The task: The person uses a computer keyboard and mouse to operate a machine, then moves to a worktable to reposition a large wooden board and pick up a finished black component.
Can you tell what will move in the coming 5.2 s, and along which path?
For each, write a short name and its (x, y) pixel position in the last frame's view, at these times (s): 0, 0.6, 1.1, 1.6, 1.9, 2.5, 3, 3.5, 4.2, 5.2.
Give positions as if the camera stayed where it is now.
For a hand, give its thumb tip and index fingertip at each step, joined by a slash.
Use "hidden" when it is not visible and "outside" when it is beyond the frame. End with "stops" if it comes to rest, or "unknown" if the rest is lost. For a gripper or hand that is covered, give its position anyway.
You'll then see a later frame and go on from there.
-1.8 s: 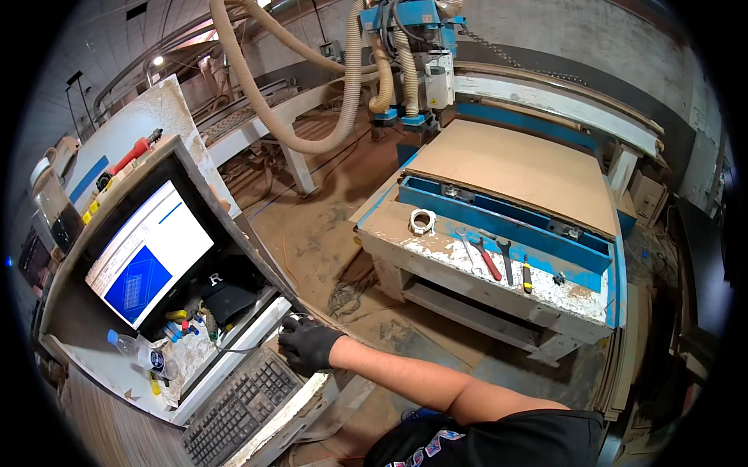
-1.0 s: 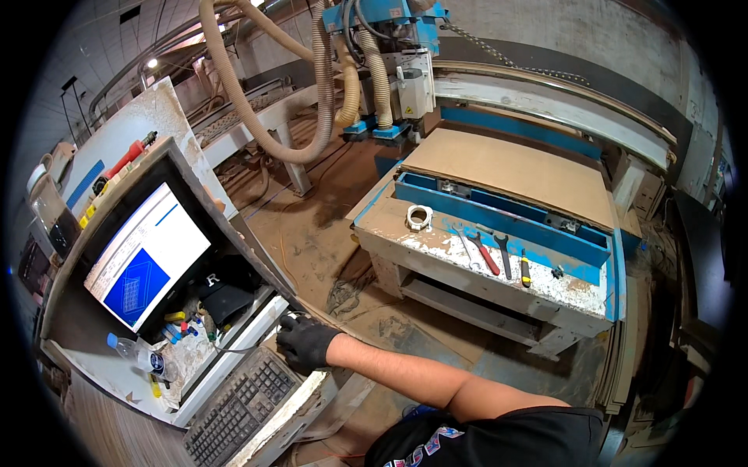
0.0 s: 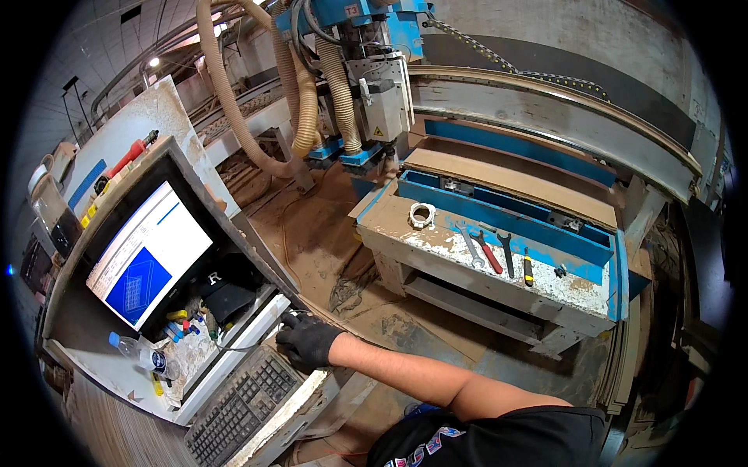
right hand: (290, 353)/(285, 341) (297, 351)/(286, 339) (297, 350)/(285, 337) (298, 353)/(287, 339) (302, 348)/(288, 334) (304, 340)/(292, 331) (303, 343)/(289, 334) (300, 344)/(286, 336) (294, 351)/(290, 343) (292, 354)/(284, 340)

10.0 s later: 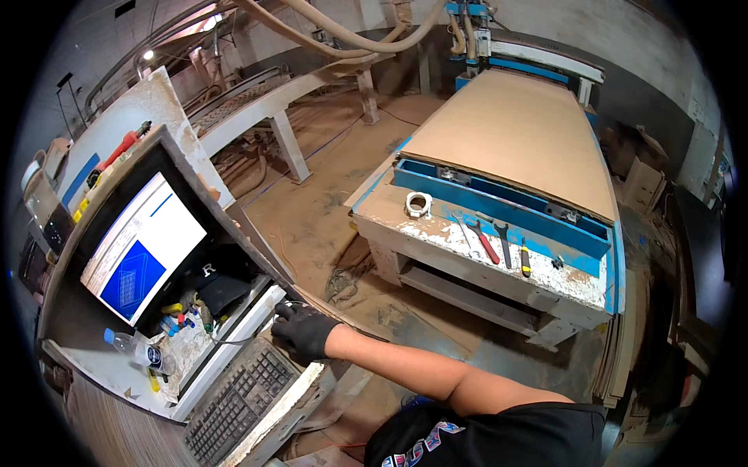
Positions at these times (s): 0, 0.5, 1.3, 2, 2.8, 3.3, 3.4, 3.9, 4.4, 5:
right hand: (288, 345)/(280, 335) (289, 343)/(285, 330) (296, 344)/(283, 327) (343, 372)/(332, 370) (358, 392)/(341, 369) (362, 388)/(347, 376) (369, 370)/(361, 367) (357, 305)/(351, 302) (290, 332)/(278, 318) (298, 344)/(282, 327)

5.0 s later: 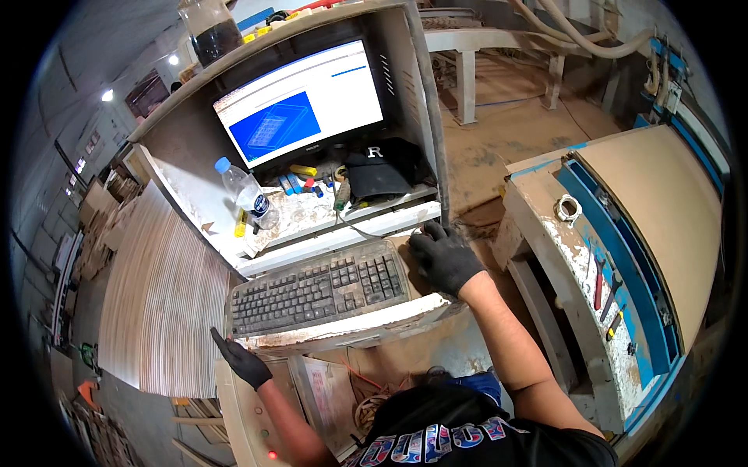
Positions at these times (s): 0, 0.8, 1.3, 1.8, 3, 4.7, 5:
dusty black computer mouse: (425, 246) (426, 245) (426, 246) (442, 256) hidden hidden hidden
left hand: (225, 342)/(212, 327) (224, 340)/(213, 326) (225, 343)/(215, 329) (344, 350)/(335, 345) (661, 381)/(667, 368) (713, 260)/(712, 253) (703, 249)/(699, 241)
right hand: (419, 267)/(416, 243) (418, 261)/(417, 243) (415, 262)/(416, 243) (495, 319)/(503, 305) unknown

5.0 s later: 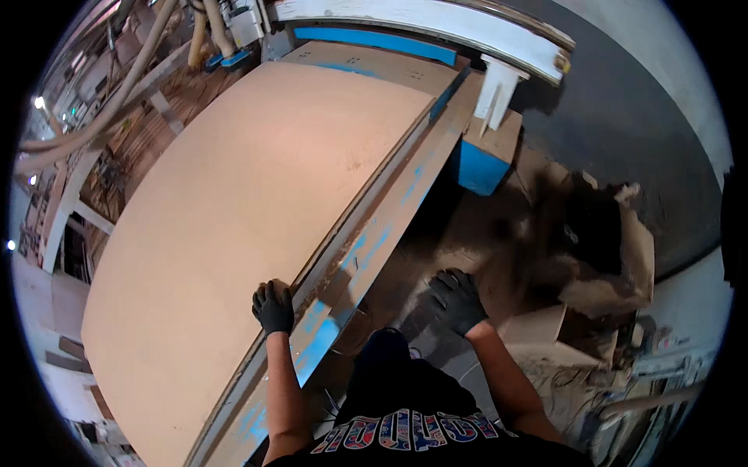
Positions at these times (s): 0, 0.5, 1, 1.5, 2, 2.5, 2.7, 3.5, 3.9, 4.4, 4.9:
large tan wooden board: (234, 198) (234, 198) (234, 198) (234, 198) (280, 200) (281, 204) (280, 206) (278, 215) (275, 213) (276, 215) (288, 218)
left hand: (288, 290)/(270, 280) (304, 254)/(272, 249) (297, 270)/(261, 266) (291, 276)/(257, 271) unknown
right hand: (436, 299)/(432, 284) (388, 200)/(386, 179) (372, 178)/(365, 167) (397, 143)/(392, 133) (397, 146)/(393, 131) (389, 157)/(383, 146) (388, 160)/(381, 148) (373, 158)/(366, 144) (348, 151)/(346, 139) (360, 151)/(354, 143) (390, 151)/(377, 143)

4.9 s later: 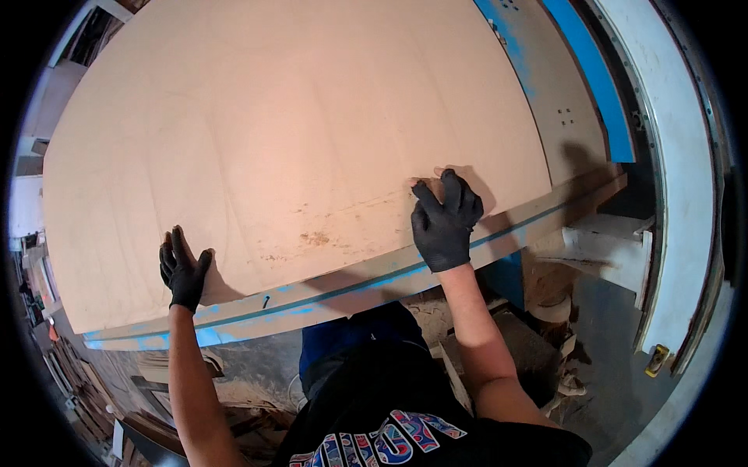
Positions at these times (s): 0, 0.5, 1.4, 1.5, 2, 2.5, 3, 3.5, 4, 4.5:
large tan wooden board: (275, 126) (286, 133) (300, 139) (299, 138) (287, 140) (276, 140) (274, 140) (271, 143) (286, 134) (279, 134)
right hand: (424, 208)/(417, 183) (417, 227)/(417, 199) (421, 223)/(416, 194) (422, 223)/(415, 194) (405, 223)/(406, 200) (351, 244)/(349, 222) (349, 249)/(347, 223) (350, 251)/(351, 215) (398, 226)/(413, 189) (287, 291)/(279, 252)

